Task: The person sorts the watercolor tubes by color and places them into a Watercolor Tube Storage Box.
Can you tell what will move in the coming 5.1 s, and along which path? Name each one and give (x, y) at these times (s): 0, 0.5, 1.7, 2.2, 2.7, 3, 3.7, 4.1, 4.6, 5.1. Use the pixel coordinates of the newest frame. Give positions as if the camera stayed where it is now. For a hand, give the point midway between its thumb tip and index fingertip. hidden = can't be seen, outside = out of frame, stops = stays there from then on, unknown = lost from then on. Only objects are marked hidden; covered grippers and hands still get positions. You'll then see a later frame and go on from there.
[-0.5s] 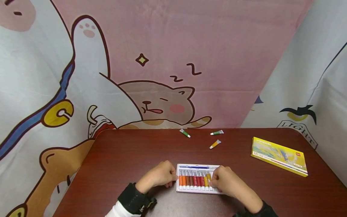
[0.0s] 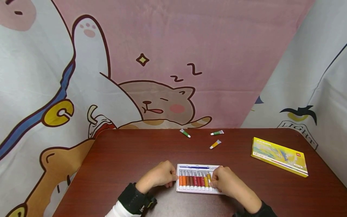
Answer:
yellow paint tube: (215, 144) (215, 144) (215, 144) (214, 146) (214, 144) (214, 144) (218, 148) (219, 158) (214, 175) (213, 180)
right hand: (212, 187) (212, 187) (213, 156) (215, 148) (215, 146) (215, 146) (220, 152) (221, 163) (218, 181) (216, 185)

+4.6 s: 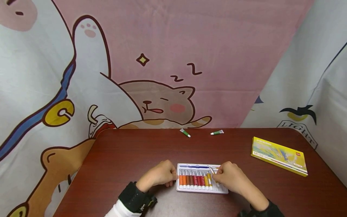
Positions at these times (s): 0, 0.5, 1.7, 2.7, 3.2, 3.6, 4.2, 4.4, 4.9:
right hand: (218, 181) (216, 184) (216, 188) (216, 188) (216, 188) (216, 188) (215, 172) (215, 153) (212, 137)

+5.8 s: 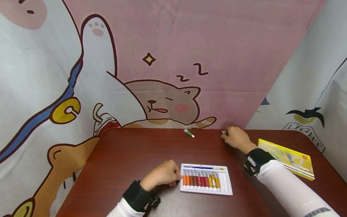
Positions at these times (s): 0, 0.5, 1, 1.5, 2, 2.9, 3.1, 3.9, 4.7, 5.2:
green paint tube: (224, 134) (224, 135) (226, 140) (228, 147) (224, 165) (221, 180) stops
right hand: (224, 138) (226, 140) (228, 144) (228, 149) (223, 168) (220, 186) (220, 185) (224, 189) stops

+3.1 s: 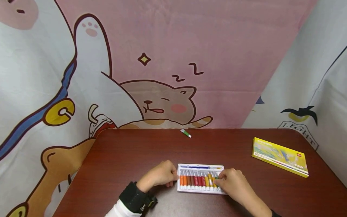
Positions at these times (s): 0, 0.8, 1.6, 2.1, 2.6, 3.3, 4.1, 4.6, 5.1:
green paint tube: (186, 133) (186, 133) (186, 133) (186, 133) (186, 133) (186, 133) (189, 136) (192, 138) (196, 139)
right hand: (216, 184) (220, 188) (221, 189) (221, 188) (217, 180) (189, 146) (190, 147) (193, 141) (200, 143)

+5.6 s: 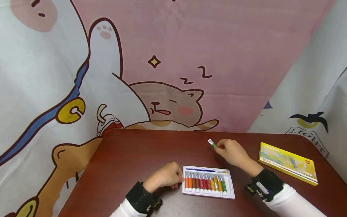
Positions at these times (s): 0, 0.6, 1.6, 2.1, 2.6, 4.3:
green paint tube: (214, 145) (229, 168) (227, 184) stops
right hand: (216, 151) (230, 174) (231, 192) (231, 192) (231, 192) (291, 165)

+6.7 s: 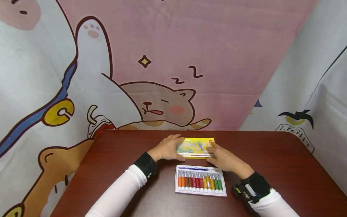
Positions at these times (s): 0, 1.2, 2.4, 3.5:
ochre paint tube: (208, 183) (208, 183) (226, 180) (230, 173)
yellow paint tube: (212, 184) (212, 184) (230, 181) (234, 174)
green paint tube: (216, 184) (216, 184) (234, 181) (238, 175)
green paint tube: (220, 184) (220, 184) (238, 181) (241, 174)
yellow watercolor box: (195, 148) (172, 147) (157, 158) (157, 163)
white plastic paint tray: (200, 180) (200, 181) (219, 178) (223, 171)
left hand: (184, 150) (159, 150) (143, 162) (138, 162)
right hand: (206, 156) (225, 183) (243, 183) (246, 177)

